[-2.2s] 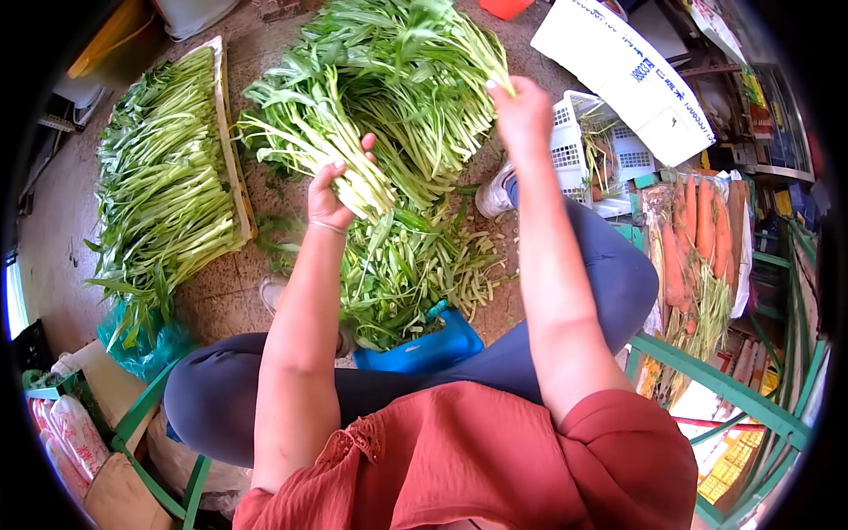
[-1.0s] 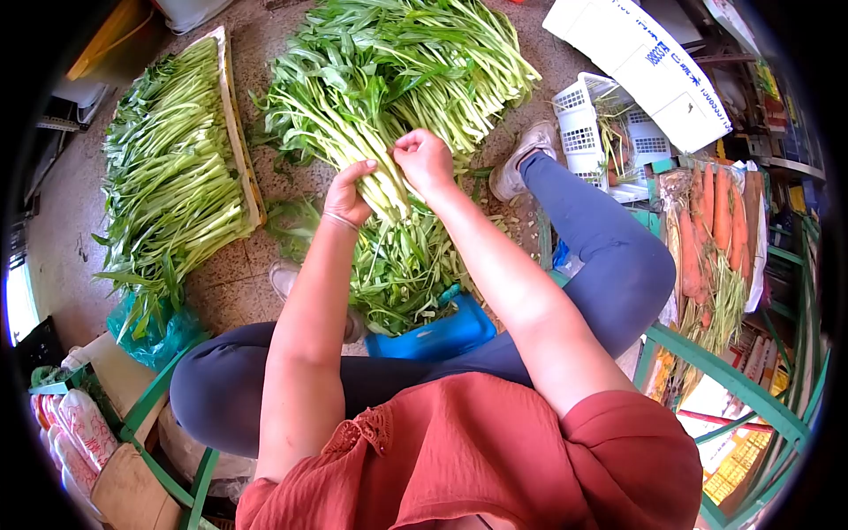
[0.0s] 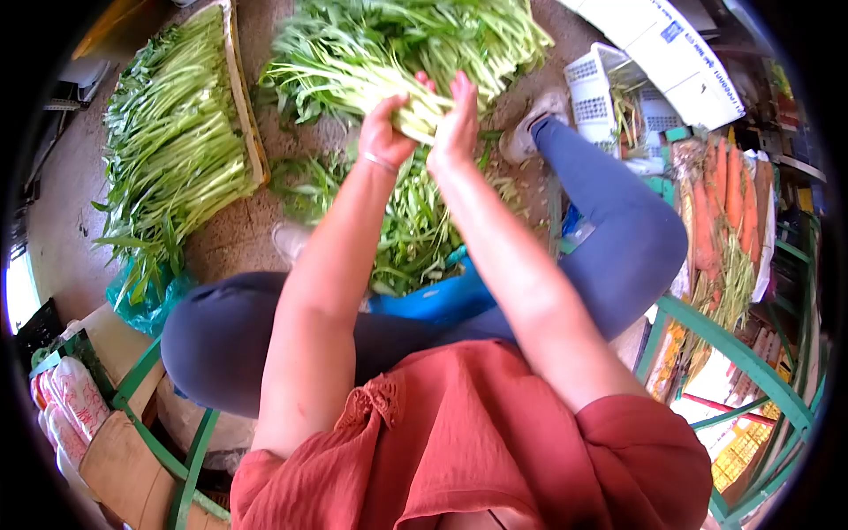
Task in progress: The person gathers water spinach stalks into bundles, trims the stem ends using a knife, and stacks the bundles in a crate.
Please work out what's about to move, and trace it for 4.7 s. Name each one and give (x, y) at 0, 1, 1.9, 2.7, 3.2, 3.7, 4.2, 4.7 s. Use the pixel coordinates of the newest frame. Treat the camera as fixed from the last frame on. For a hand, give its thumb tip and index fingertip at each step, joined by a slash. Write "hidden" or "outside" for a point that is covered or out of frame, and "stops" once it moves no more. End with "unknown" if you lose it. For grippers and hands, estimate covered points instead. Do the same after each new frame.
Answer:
bundle of water spinach: (364, 90) (373, 57) (402, 94) (416, 94) (425, 91) (423, 68) (431, 58) (420, 65)
small knife with teal handle: (456, 256) (470, 225) (451, 159) (476, 155) (452, 134) (485, 112) (513, 78) (481, 43)
left hand: (408, 96)/(413, 78) (422, 37)/(421, 30) (450, 84)/(449, 82) (445, 77)/(450, 67) (441, 73)/(444, 63) (415, 35)/(425, 28) (414, 18)/(439, 10) (413, 26)/(432, 22)
right hand: (471, 79)/(457, 72) (490, 255)/(496, 252) (446, 158)/(443, 163) (467, 169)/(505, 137) (456, 159)/(509, 112) (481, 123)/(471, 144) (544, 67)/(501, 73) (508, 48)/(459, 55)

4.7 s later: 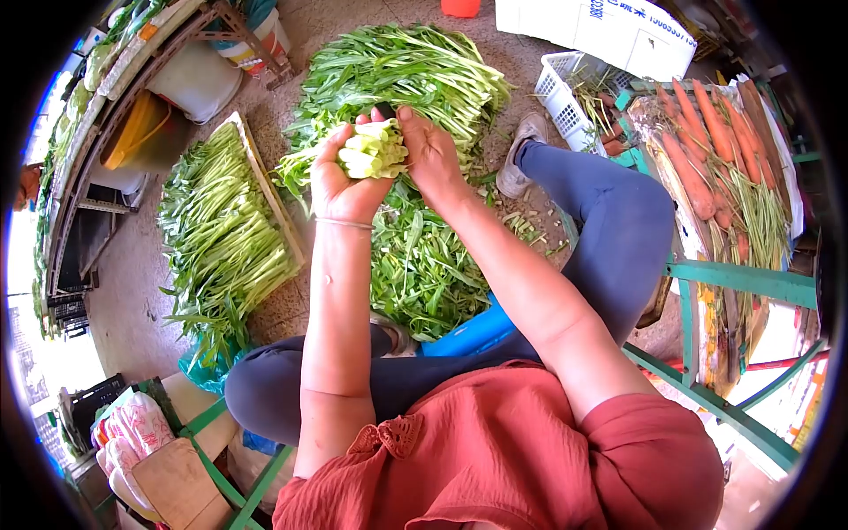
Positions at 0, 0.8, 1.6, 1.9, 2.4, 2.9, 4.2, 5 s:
bundle of water spinach: (360, 148) (368, 153) (344, 138) (315, 143) (145, 130) (215, 226) (213, 189) (213, 189)
small knife with teal handle: (391, 117) (409, 166) hidden hidden hidden hidden (472, 295) (472, 295)
left hand: (344, 125)/(357, 116) (358, 128)/(368, 120) (408, 141)/(414, 131) (344, 130)/(362, 125) (252, 172)/(251, 191) (309, 181)/(307, 189) (412, 150)/(415, 149) (340, 123)/(355, 121)
right hand: (403, 112)/(383, 131) (421, 152)/(406, 175) (414, 193)/(400, 117) (365, 164)/(352, 123) (153, 173)/(149, 150) (239, 209)/(217, 189) (447, 122)/(454, 114) (427, 126)/(438, 125)

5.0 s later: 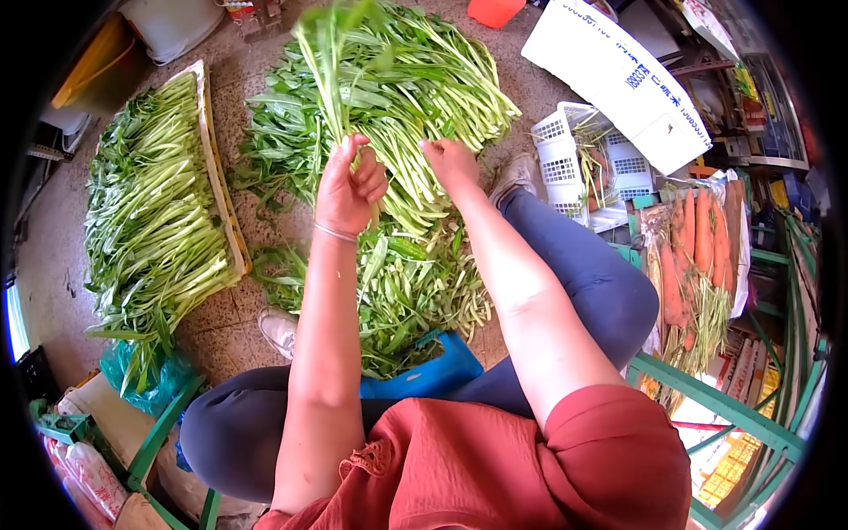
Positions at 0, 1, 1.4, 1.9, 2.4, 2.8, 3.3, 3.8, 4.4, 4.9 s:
bundle of water spinach: (331, 86) (323, 163) (316, 164) (347, 167) (353, 178) (356, 172) (350, 182) (346, 165) (325, 116) (342, 172)
left hand: (345, 140)/(365, 140) (357, 174)/(366, 179) (354, 177)/(369, 180) (376, 197)/(375, 190) (370, 198)/(378, 194) (366, 197)/(375, 192) (358, 206)/(372, 198) (365, 196)/(378, 175) (361, 191)/(385, 136) (387, 203)/(390, 195)
right hand: (425, 150)/(436, 150) (403, 181)/(435, 157) (413, 185)/(433, 162) (383, 237)/(377, 214) (391, 175)/(393, 173) (403, 184)/(404, 194) (380, 217)/(387, 198) (476, 106)/(503, 82) (506, 50)/(507, 50) (478, 131)/(481, 138)

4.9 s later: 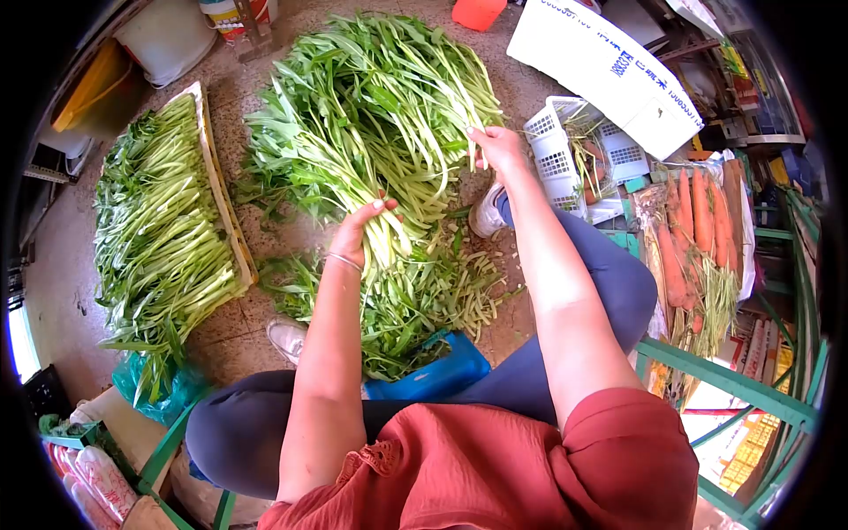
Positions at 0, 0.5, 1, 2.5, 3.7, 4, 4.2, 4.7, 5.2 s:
bundle of water spinach: (338, 179) (355, 182) (356, 187) (313, 168) (332, 194) (331, 185) (340, 191) (325, 182) (312, 187)
left hand: (382, 205)/(385, 198) (377, 205)/(385, 195) (370, 212)/(391, 201) (339, 212)/(352, 187) (369, 220)/(379, 215) (378, 216)/(384, 214) (383, 214)/(388, 209) (385, 228)/(389, 226) (317, 186)/(331, 173)
right hand: (466, 130)/(470, 138) (403, 208)/(405, 204) (402, 210)/(401, 209) (456, 159)/(457, 152) (365, 173)/(357, 146) (374, 191)/(378, 186) (398, 234)/(421, 230) (356, 208)/(363, 203) (465, 237)/(461, 247)

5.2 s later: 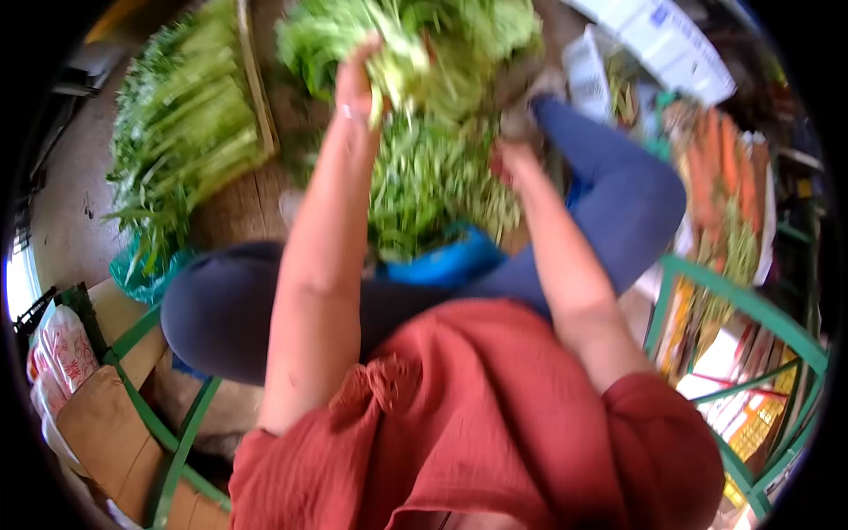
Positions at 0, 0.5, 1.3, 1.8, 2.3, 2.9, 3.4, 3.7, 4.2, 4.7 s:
bundle of water spinach: (371, 46) (378, 22) (415, 15) (416, 26) (436, 38) (444, 23) (444, 14) (450, 14) (448, 9) (437, 18)
small knife with teal handle: hidden (460, 224) (494, 132) (488, 92) (483, 98) (499, 120) (595, 35) (536, 19) (515, 53) (561, 113)
left hand: (378, 40)/(388, 43) outside outside (472, 18)/(472, 20) (479, 32)/(480, 34) (466, 10)/(477, 10) outside outside outside (461, 7)/(476, 13)
right hand: (495, 143)/(490, 152) (469, 219)/(468, 220) (476, 126)/(491, 103) (474, 92)/(470, 96) (473, 115)/(495, 98) (480, 131)/(494, 144) (589, 38)/(560, 44) (552, 22)/(533, 48) (521, 58)/(505, 85) (566, 99)/(543, 118)

